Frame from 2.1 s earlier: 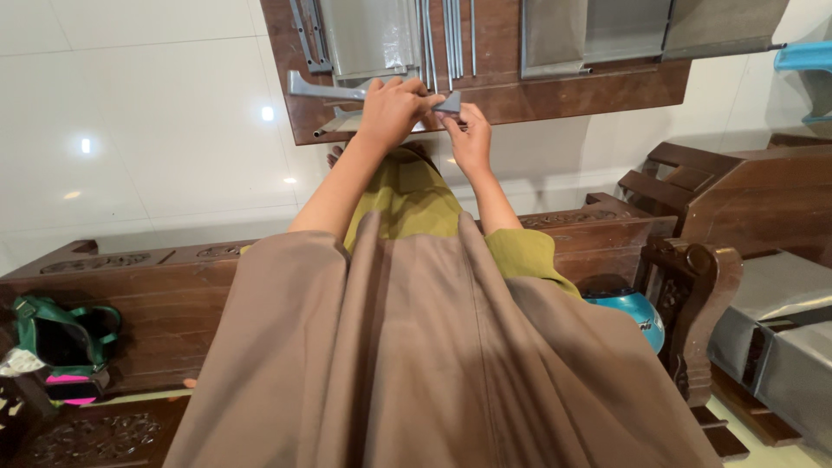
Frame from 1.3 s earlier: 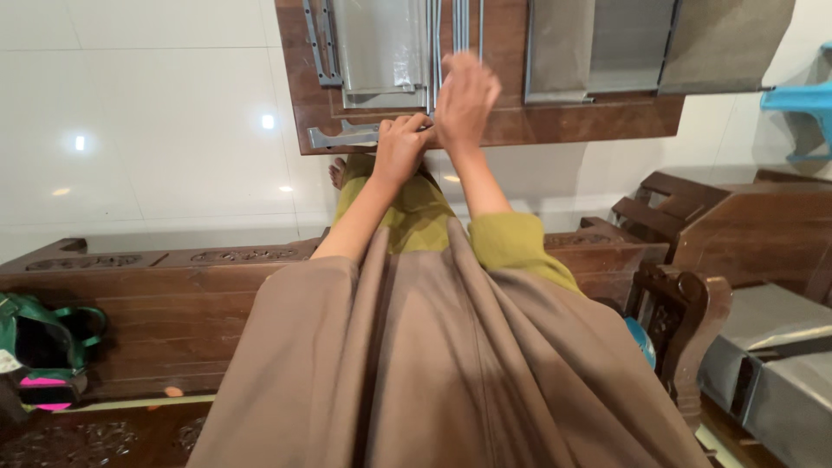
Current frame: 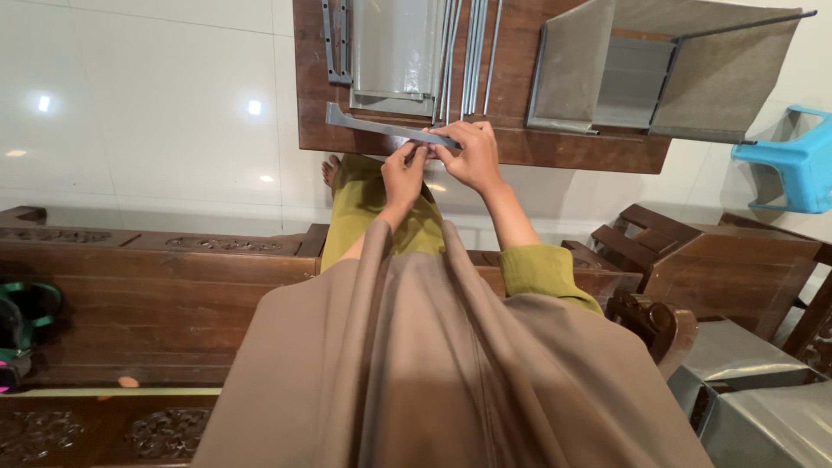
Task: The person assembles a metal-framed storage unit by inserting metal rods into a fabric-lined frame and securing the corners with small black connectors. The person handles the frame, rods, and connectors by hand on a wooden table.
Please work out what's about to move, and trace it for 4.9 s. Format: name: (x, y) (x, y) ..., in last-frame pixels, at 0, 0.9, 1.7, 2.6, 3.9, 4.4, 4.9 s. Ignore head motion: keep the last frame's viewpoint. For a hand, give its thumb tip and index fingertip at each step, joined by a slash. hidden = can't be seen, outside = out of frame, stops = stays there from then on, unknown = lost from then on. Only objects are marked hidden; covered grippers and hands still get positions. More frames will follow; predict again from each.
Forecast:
gray fabric shelf panel with metal rods: (411, 148) (403, 147) (402, 145) (402, 147) (371, 141) stops
left hand: (423, 145)/(425, 136) (403, 148)/(400, 149) (392, 136)/(391, 124) (381, 128)/(385, 122) (346, 130)/(337, 113) (345, 124)/(344, 113) (346, 126)/(346, 115)
right hand: (433, 146)/(435, 134) (414, 145)/(411, 127) (411, 140)/(408, 125) (423, 148)/(420, 124) (347, 140)/(344, 110) (353, 123)/(346, 103) (353, 128)/(344, 110)

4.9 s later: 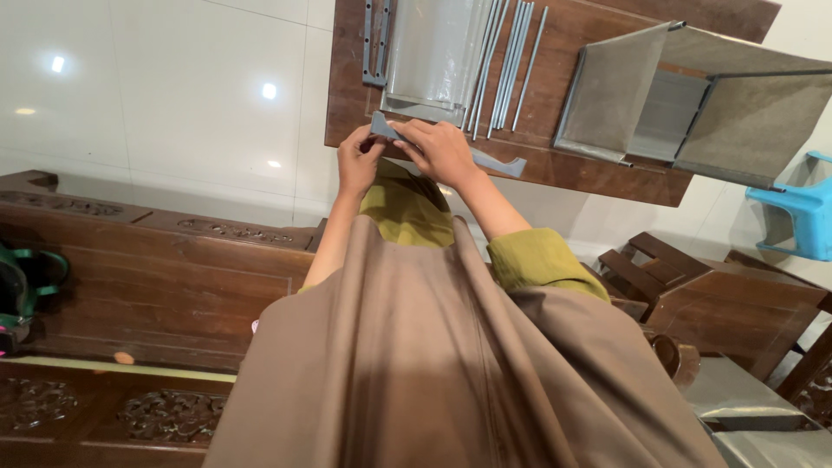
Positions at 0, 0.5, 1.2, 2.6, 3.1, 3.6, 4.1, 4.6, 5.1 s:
gray plastic side bracket: (449, 147) (447, 145) (445, 146) (441, 149) (441, 157) (442, 159) (445, 165) stops
gray fabric shelf panel with metal rods: (416, 156) (412, 156) (401, 154) (449, 152) (425, 146) (429, 149) (441, 151) (477, 158) (485, 163)
left hand: (384, 136)/(384, 126) (381, 137)/(381, 127) (382, 135)/(382, 125) (375, 129)/(373, 119) (400, 117)/(388, 92) (406, 110)/(400, 84) (407, 114)/(404, 89) stops
right hand: (396, 143)/(390, 124) (393, 143)/(386, 124) (393, 142)/(387, 125) (387, 93)/(392, 90) (455, 111)/(462, 109) (452, 116)/(458, 112) (479, 118)/(489, 106) (416, 111)/(426, 94) (413, 161)/(425, 135)

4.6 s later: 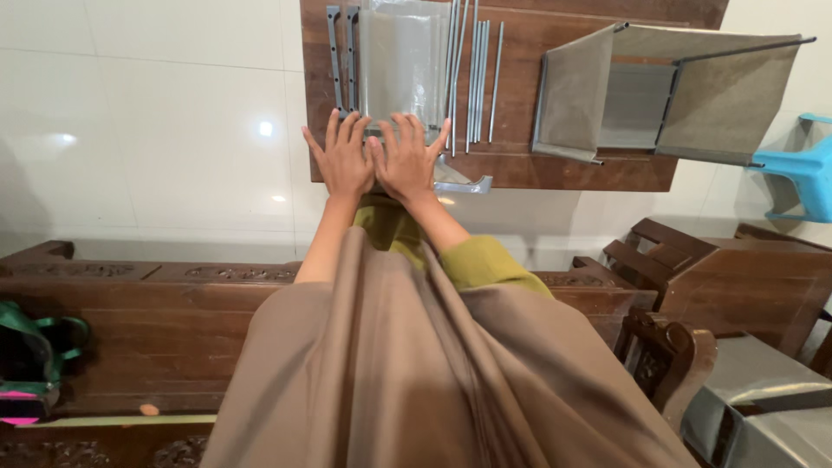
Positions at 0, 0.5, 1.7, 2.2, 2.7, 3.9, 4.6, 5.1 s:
gray plastic side bracket: (413, 183) (414, 183) (527, 194) (548, 198) (588, 210) (645, 193) (550, 167) (592, 181)
gray fabric shelf panel with metal rods: (439, 174) (448, 178) (398, 169) (421, 167) (489, 170) (573, 189) (536, 169) (541, 159)
left hand: (368, 140)/(363, 117) (367, 139)/(363, 121) (281, 167)/(276, 157) (294, 153)/(293, 145) (377, 145)/(370, 136) (502, 198)/(506, 179) (504, 208)/(513, 183) (488, 202)/(492, 188)
right hand: (372, 139)/(381, 122) (376, 185)/(385, 159) (543, 190)/(518, 189) (518, 200)/(529, 193) (605, 206)/(579, 197) (654, 181)/(636, 181) (554, 152)/(545, 162) (515, 175)/(526, 163)

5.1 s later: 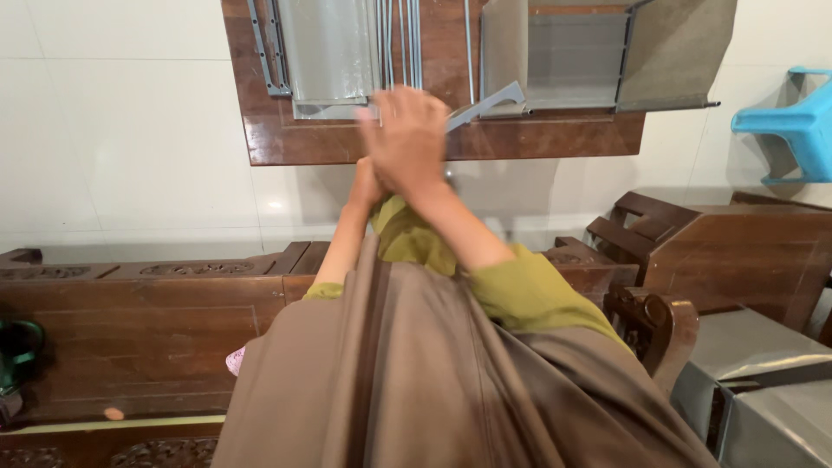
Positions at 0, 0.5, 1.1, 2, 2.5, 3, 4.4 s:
gray plastic side bracket: (455, 122) (451, 128) (484, 108) (711, 41) (709, 28) (710, 31) (699, 36)
gray fabric shelf panel with metal rods: (449, 117) (440, 127) (435, 123) (583, 33) (596, 36) (597, 39) (590, 43)
left hand: (397, 168)/(400, 152) (395, 171)/(398, 153) (390, 154)/(395, 133) (459, 46)/(451, 46) (496, 61)/(489, 62) (499, 65)/(491, 65) (492, 71)/(491, 74)
right hand: (364, 119)/(378, 105) (370, 123)/(374, 111) (470, 118)/(472, 105) (706, 46)/(701, 37) (706, 35)/(699, 25) (706, 37)/(700, 28) (694, 113)/(686, 107)

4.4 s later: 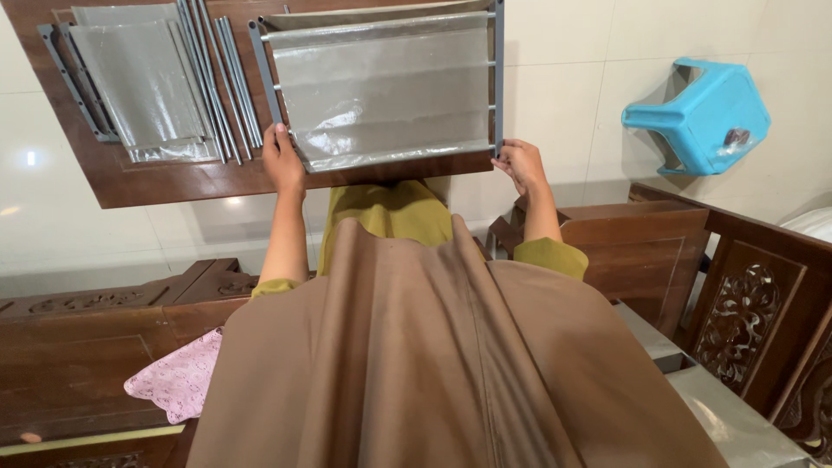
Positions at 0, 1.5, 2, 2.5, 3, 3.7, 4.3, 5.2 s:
gray fabric shelf panel with metal rods: (385, 91) (386, 91) (387, 94) (386, 96) (387, 96) (388, 96) (379, 94) (353, 82)
left hand: (281, 127)/(290, 126) (280, 125)/(289, 123) (283, 128)/(290, 124) (281, 127)/(287, 123) (281, 129)/(287, 123) (280, 127)/(289, 122) (295, 129)/(260, 112) (470, 140)/(482, 128)
right hand: (503, 152)/(498, 144) (490, 156)/(495, 138) (498, 156)/(502, 136) (502, 159)/(496, 140) (505, 147)/(500, 137) (504, 149)/(500, 139) (495, 146)/(491, 137) (484, 147)/(484, 138)

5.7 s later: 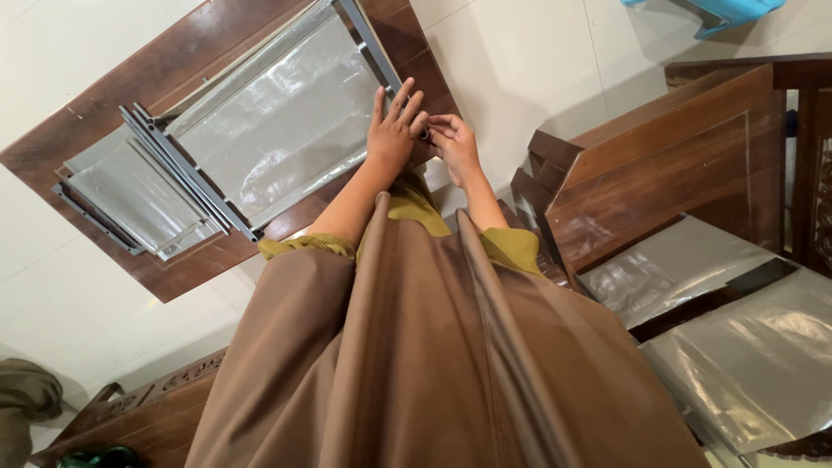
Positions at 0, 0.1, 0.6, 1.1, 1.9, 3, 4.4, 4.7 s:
gray plastic side bracket: (383, 62) (385, 63) (384, 65) (384, 66) (378, 68) (338, 95) stops
gray fabric shelf panel with metal rods: (277, 124) (277, 124) (271, 127) (270, 127) (273, 128) (273, 150) (265, 146) (264, 149)
left hand: (420, 127)/(423, 112) (420, 127)/(423, 113) (419, 129)/(422, 116) (419, 130)/(422, 115) (411, 144)/(415, 106) (170, 141)/(185, 130) (170, 136)/(180, 123) (169, 136)/(180, 123)
right hand: (433, 130)/(431, 119) (433, 130)/(432, 120) (433, 132)/(426, 132) (432, 133)/(428, 135) (427, 123)/(422, 128) (131, 166)/(125, 144) (135, 155)/(132, 138) (138, 157)/(134, 139)

